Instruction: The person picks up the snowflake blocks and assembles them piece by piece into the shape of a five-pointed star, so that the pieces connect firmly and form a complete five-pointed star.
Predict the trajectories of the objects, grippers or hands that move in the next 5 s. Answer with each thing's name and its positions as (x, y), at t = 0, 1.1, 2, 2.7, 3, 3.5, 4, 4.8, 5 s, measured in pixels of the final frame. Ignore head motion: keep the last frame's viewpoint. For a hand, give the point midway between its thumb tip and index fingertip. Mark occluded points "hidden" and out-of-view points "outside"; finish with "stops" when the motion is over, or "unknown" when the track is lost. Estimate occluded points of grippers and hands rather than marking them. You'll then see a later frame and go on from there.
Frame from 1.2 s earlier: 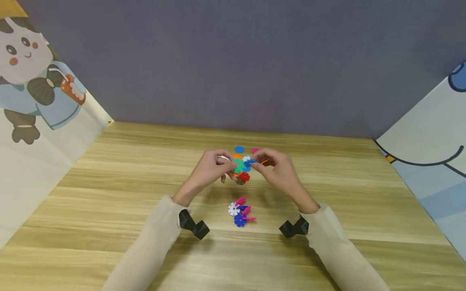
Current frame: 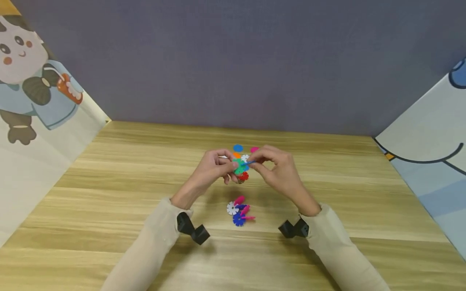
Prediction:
green snowflake block: (240, 167) (235, 158) (235, 160) (236, 160) (236, 162) (237, 159) (244, 160) (243, 167) (242, 167)
blue snowflake block: (248, 164) (241, 150) (237, 150) (240, 153) (243, 156) (248, 160) (254, 164) (251, 172) (251, 173)
red snowflake block: (243, 176) (243, 176) (244, 177) (249, 176) (254, 170) (262, 152) (257, 153) (253, 162) (252, 163)
left hand: (239, 165) (234, 160) (234, 160) (235, 162) (236, 162) (240, 159) (244, 158) stops
right hand: (251, 164) (247, 168) (247, 180) (253, 176) (259, 170) (268, 153) (260, 154) (255, 163) (253, 164)

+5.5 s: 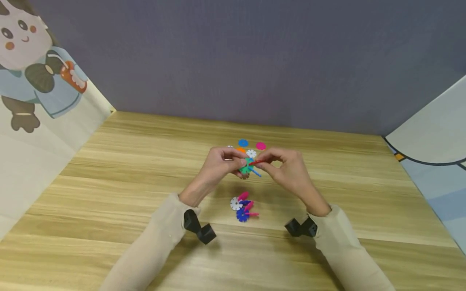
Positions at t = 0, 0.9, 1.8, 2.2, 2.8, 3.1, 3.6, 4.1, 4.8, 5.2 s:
green snowflake block: (246, 167) (227, 176) (222, 197) stops
blue snowflake block: (256, 172) hidden (231, 195) (229, 192) stops
red snowflake block: (256, 162) (235, 171) (228, 189) (222, 189) stops
white snowflake block: hidden hidden (212, 168) (212, 168) (211, 168) (211, 168) (216, 171) (226, 169) (234, 165) (235, 167)
brown snowflake block: (244, 175) (244, 175) (244, 175) (244, 175) (243, 174) (242, 173) (247, 174) (251, 166) (248, 164) (246, 165)
left hand: (249, 161) (227, 172) (219, 198) (214, 191) (211, 168) (211, 169) (216, 172) (226, 169) (233, 163) (234, 164)
right hand: (258, 164) (259, 162) (251, 167) (247, 170) (244, 175) (243, 176) (250, 174) (255, 167) (252, 164) (250, 166)

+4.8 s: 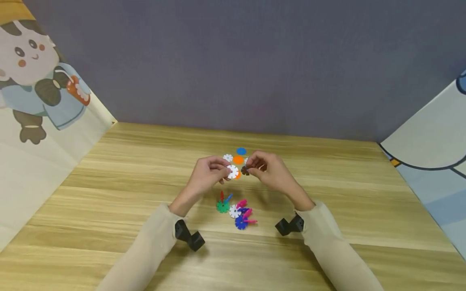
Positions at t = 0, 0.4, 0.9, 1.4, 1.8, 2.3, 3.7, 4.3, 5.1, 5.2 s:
brown snowflake block: (245, 170) (243, 171) (241, 171) (240, 170) (241, 168) (240, 166) (230, 163) (232, 161) (233, 156) (233, 157)
right hand: (250, 170) (248, 172) (244, 172) (242, 170) (243, 168) (242, 164) (245, 169) (249, 172) (253, 165) (252, 165)

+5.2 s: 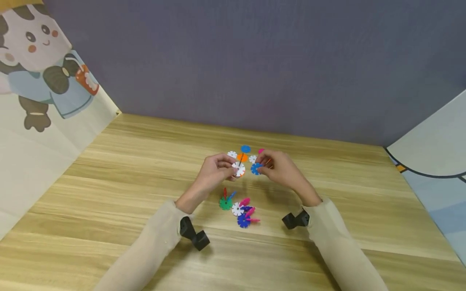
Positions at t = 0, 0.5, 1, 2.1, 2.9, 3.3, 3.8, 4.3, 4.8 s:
white snowflake block: (239, 169) (240, 174) (241, 174) (240, 183) (241, 175) (245, 173) (249, 174) (253, 187) (253, 197)
brown snowflake block: (242, 158) (244, 164) (246, 165) (245, 174) (246, 167) (251, 164) (254, 166) (259, 179) (258, 188)
blue snowflake block: (256, 169) (253, 172) (254, 174) (249, 182) (248, 174) (253, 171) (256, 172) (260, 185) (260, 194)
left hand: (239, 168) (241, 173) (242, 173) (241, 181) (242, 173) (242, 172) (240, 168) (238, 170) (236, 168)
right hand: (259, 168) (257, 172) (258, 173) (250, 181) (251, 175) (255, 173) (259, 174) (262, 187) (263, 197)

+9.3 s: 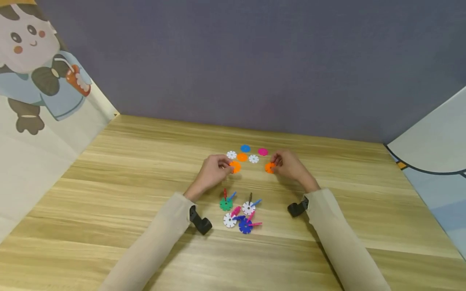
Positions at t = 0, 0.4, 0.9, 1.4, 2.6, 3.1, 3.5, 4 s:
orange snowflake block: (235, 167) (232, 175) (233, 175) (237, 173) (235, 173) (228, 173) (221, 169) (217, 168)
orange snowflake block: (270, 167) (262, 179) (252, 179) (249, 176) (243, 174) (234, 169) (227, 162) (223, 160)
left hand: (235, 168) (232, 175) (233, 176) (236, 174) (238, 174) (230, 169) (222, 167) (218, 167)
right hand: (275, 167) (267, 178) (256, 179) (253, 177) (245, 174) (237, 168) (235, 163) (227, 165)

